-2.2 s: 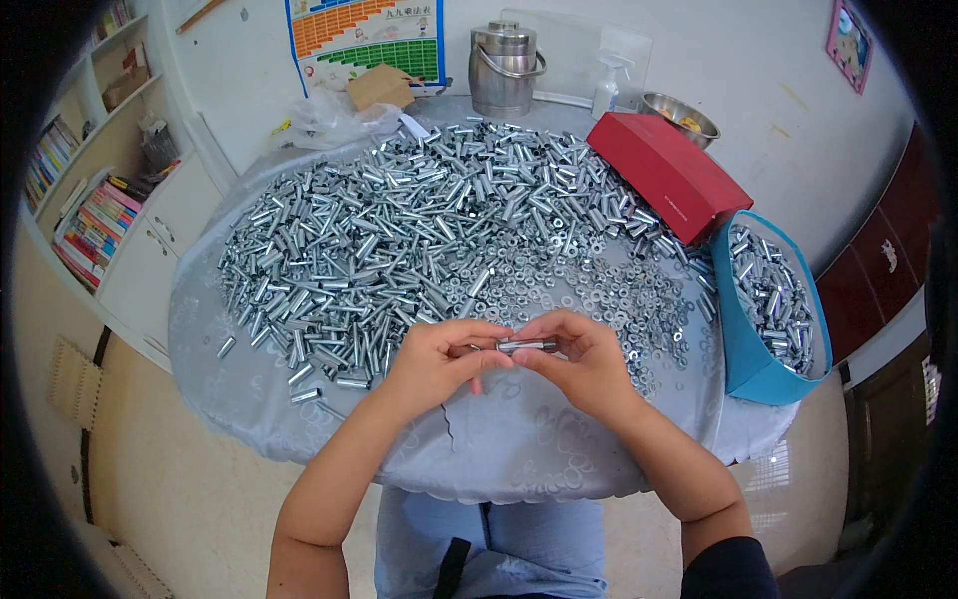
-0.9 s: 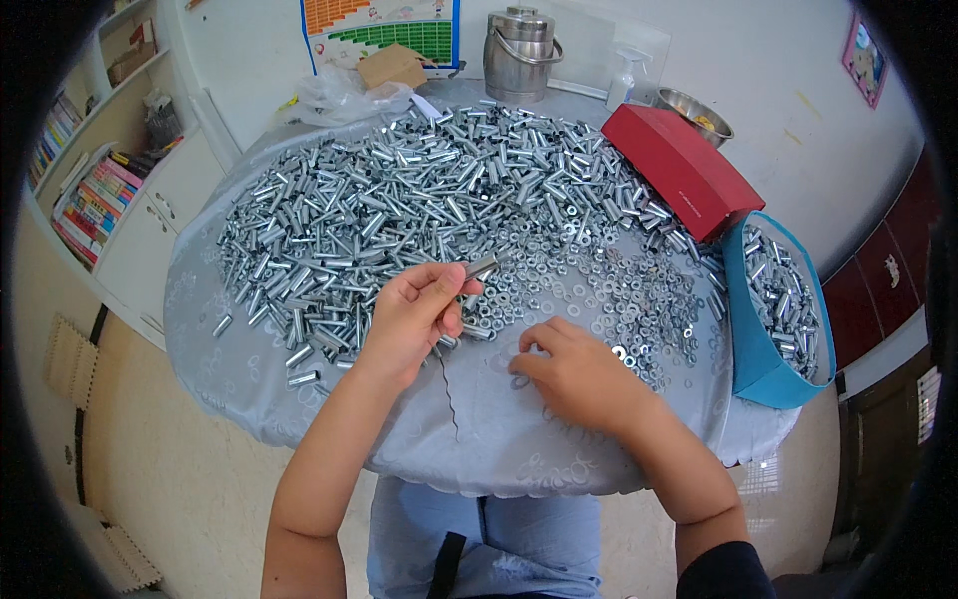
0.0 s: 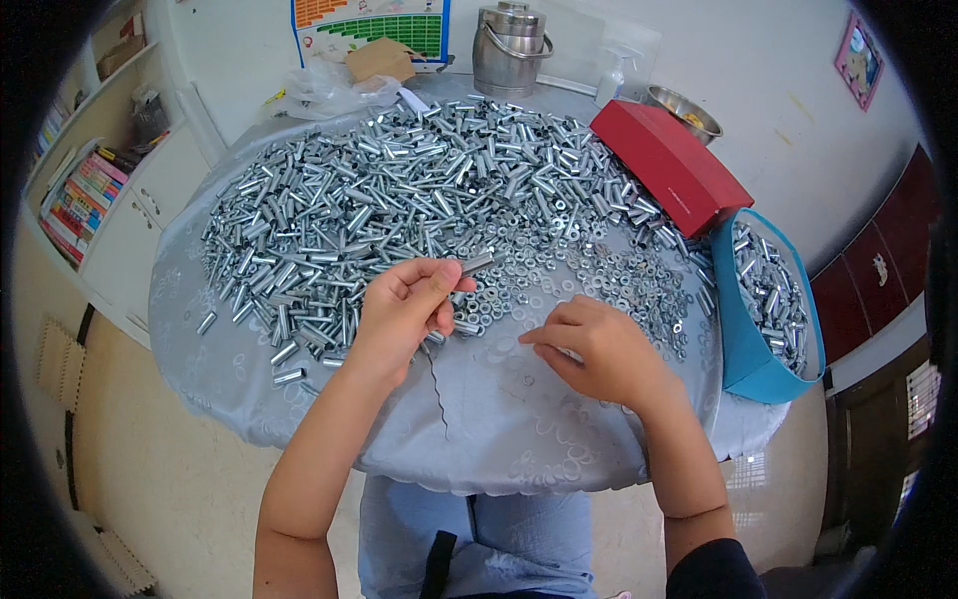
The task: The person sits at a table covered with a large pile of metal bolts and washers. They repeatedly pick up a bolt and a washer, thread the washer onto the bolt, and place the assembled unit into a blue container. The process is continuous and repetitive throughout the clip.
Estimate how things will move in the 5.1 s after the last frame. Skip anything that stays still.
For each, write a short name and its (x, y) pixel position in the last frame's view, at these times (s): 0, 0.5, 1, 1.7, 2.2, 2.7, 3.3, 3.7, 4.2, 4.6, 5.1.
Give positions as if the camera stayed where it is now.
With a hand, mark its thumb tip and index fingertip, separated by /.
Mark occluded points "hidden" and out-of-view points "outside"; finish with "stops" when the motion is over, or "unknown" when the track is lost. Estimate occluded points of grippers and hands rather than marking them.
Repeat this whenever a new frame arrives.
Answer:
steel bolt with sleeve: (472, 264) (524, 238) (512, 255) (530, 296) (537, 308) (536, 301) (529, 319) (502, 293) (512, 299) stops
flat steel washer: hidden hidden hidden (571, 299) (554, 310) (553, 302) hidden hidden hidden hidden hidden
left hand: (450, 267)/(459, 272) (500, 237)/(509, 244) (490, 254)/(497, 259) (512, 286)/(512, 295) (516, 298)/(517, 307) (512, 292)/(516, 304) (522, 283)/(520, 333) (496, 260)/(490, 313) (505, 267)/(496, 320) stops
right hand: (544, 358)/(532, 343) (537, 392)/(534, 385) (547, 391)/(536, 378) (584, 305)/(580, 288) (573, 320)/(563, 304) (569, 309)/(563, 296) (548, 329)/(550, 303) (575, 366)/(577, 351) (572, 361)/(577, 343) (572, 333)/(571, 318) (567, 347)/(567, 334)

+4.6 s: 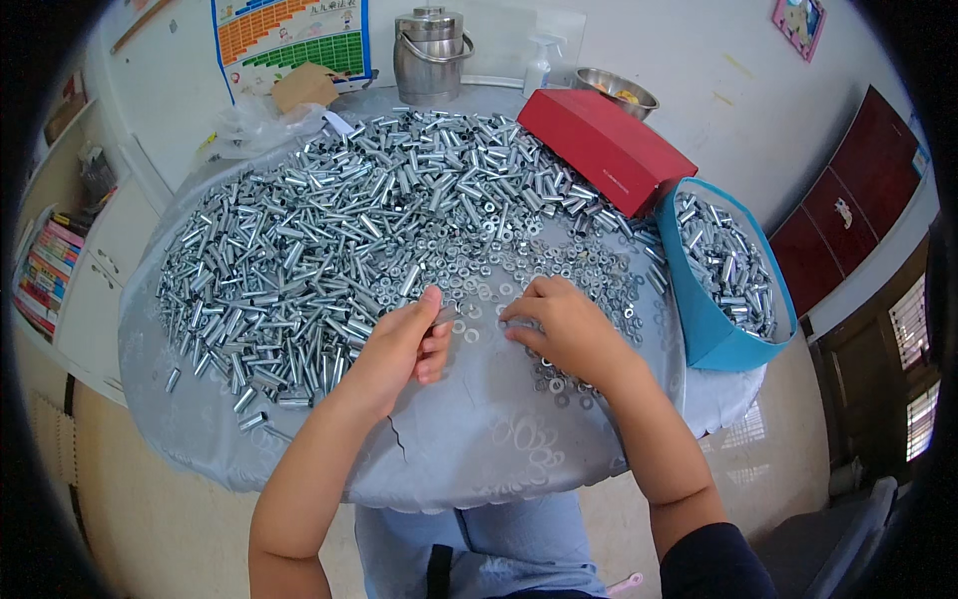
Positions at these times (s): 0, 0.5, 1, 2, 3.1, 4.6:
steel bolt with sleeve: (446, 314) (446, 314) (453, 317) (448, 313) (459, 327) (464, 290)
left hand: (431, 283)/(432, 338) (435, 286)/(432, 340) (441, 289)/(438, 341) (437, 286)/(434, 338) (451, 295)/(440, 347) (454, 263)/(456, 311)
right hand: (517, 336)/(514, 321) (513, 352)/(511, 338) (510, 353)/(513, 339) (505, 359)/(512, 343) (491, 313)/(489, 315) (542, 296)/(539, 286)

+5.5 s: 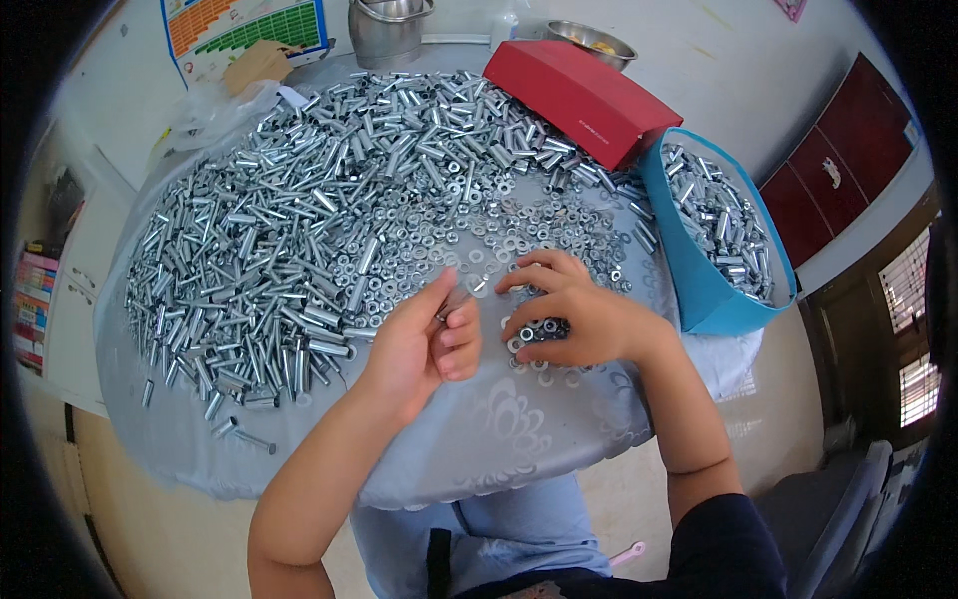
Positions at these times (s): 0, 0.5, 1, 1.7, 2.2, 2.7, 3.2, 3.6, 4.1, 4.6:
steel bolt with sleeve: (457, 298) (452, 295) (461, 294) (486, 311) (497, 311) (497, 314) (497, 316) (499, 316) (500, 316) (509, 328)
left hand: (442, 266)/(445, 326) (441, 263)/(442, 321) (447, 266)/(448, 322) (471, 284)/(466, 335) (481, 290)/(471, 338) (480, 293)/(472, 341) (481, 289)/(473, 338) (482, 290)/(474, 341) (481, 288)/(472, 341) (497, 301)/(485, 346)
right hand: (532, 360)/(515, 339) (534, 344)/(515, 332) (537, 351)/(520, 335) (531, 320)/(525, 290) (516, 317)/(525, 310) (513, 336)/(525, 321) (514, 335)/(539, 336) (513, 320)/(527, 322) (517, 326)/(525, 321) (515, 330)/(529, 341)

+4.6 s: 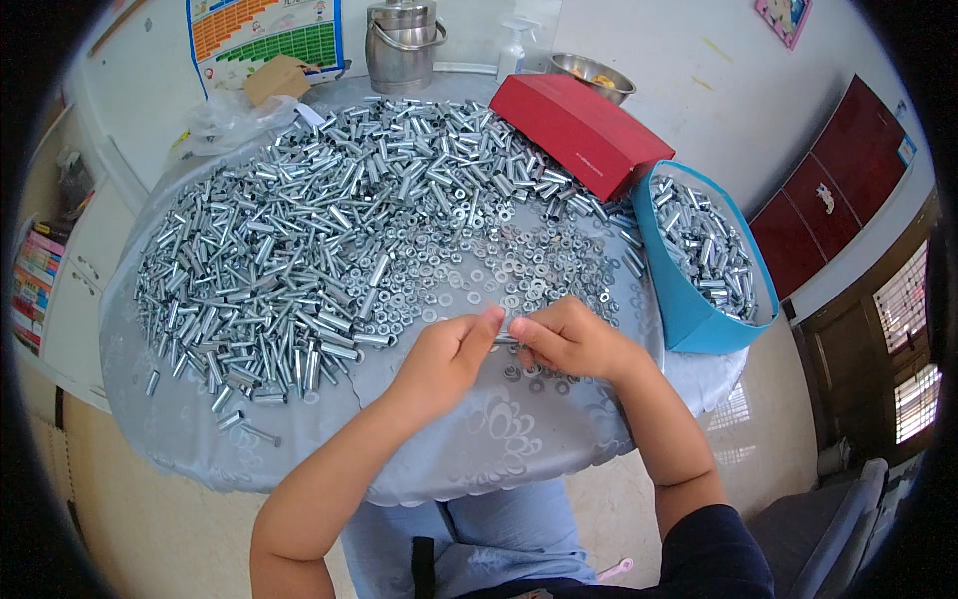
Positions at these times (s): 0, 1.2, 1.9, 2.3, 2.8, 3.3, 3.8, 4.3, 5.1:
steel bolt with sleeve: (504, 338) (503, 329) (503, 323) (578, 229) hidden hidden hidden hidden hidden
left hand: (495, 313)/(482, 355) (489, 306)/(488, 353) (487, 309)/(479, 348) (462, 294)/(459, 332) (442, 280)/(446, 329) (444, 284)/(450, 331) (426, 271)/(423, 280) (323, 293)/(337, 275) (448, 288)/(447, 282)
right hand: (510, 339)/(522, 352) (509, 338)/(508, 324) (507, 324)/(510, 332) (615, 230)/(579, 254) (620, 220)/(621, 214) (619, 271)/(623, 256) (622, 286)/(622, 284) (622, 266)/(616, 251) (534, 294)/(522, 283)

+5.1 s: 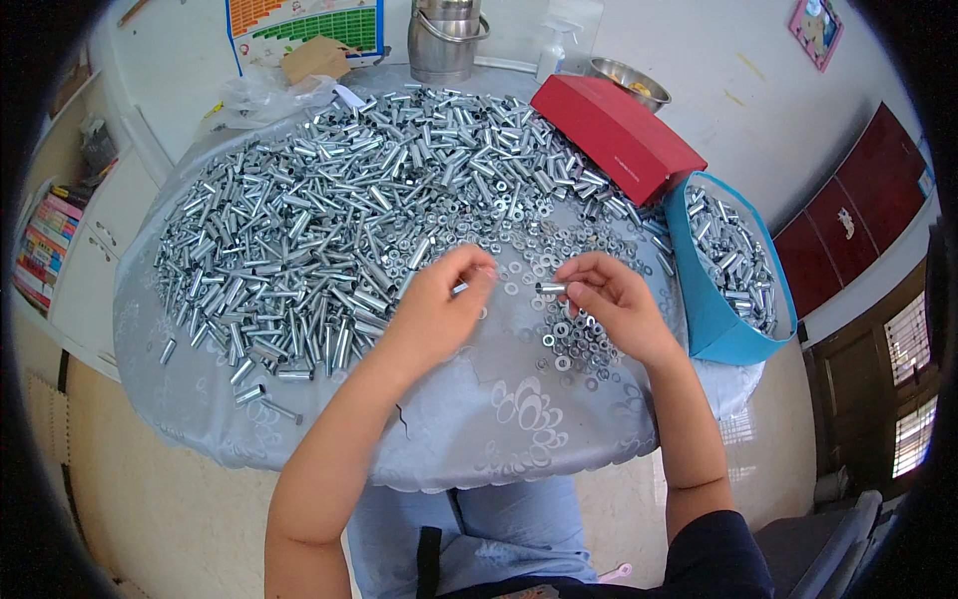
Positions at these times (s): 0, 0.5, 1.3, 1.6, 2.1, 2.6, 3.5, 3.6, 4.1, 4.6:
steel bolt: (463, 285) (496, 308) (522, 290) (518, 285) (523, 288) (522, 290) (527, 299) (526, 297) (534, 304) (537, 313)
steel sleeve tube: (551, 288) (537, 306) hidden hidden hidden hidden hidden hidden hidden hidden
left hand: (488, 276)/(487, 271) (519, 306)/(514, 310) (525, 280)/(523, 304) (511, 272)/(517, 301) (515, 278)/(521, 304) (514, 281)/(520, 305) (522, 288)/(527, 312) (518, 283)/(523, 308) (528, 287)/(525, 313) (537, 295)/(530, 321)
right hand: (571, 289)/(560, 278) (556, 308)/(543, 294) (540, 332)/(533, 295) (538, 341)/(535, 321) (538, 347)/(538, 326) (541, 331)/(539, 320) (546, 306)/(542, 290) (547, 307)/(542, 287) (541, 315)/(546, 302) (544, 321)/(547, 305)

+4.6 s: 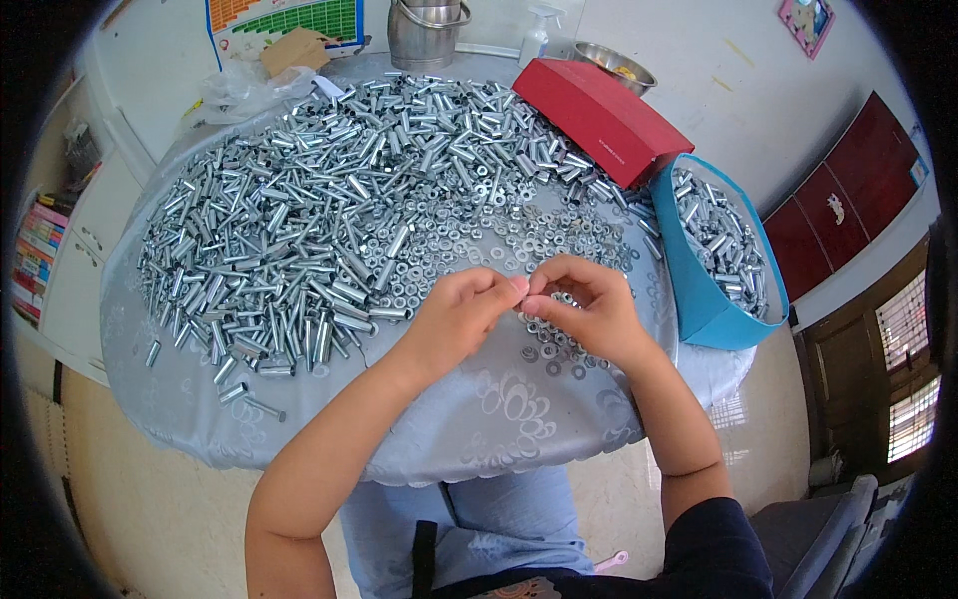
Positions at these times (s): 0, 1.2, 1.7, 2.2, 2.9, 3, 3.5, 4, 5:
steel hex nut: hidden hidden hidden hidden (533, 327) (533, 327) (536, 323) (527, 284) (531, 290)
left hand: (520, 281)/(513, 308) (510, 270)/(509, 299) (520, 287)/(520, 315) (522, 288)/(522, 309) (506, 284)/(512, 305) (505, 281)/(511, 304) (499, 280)/(506, 301) (507, 284)/(511, 304) (518, 289)/(521, 303)
right hand: (528, 307)/(531, 291) (536, 347)/(532, 333) (540, 300)/(534, 290) (535, 303)/(528, 290) (541, 336)/(536, 313) (544, 338)/(538, 317) (541, 333)/(534, 315) (540, 296)/(536, 279) (537, 298)/(531, 277)

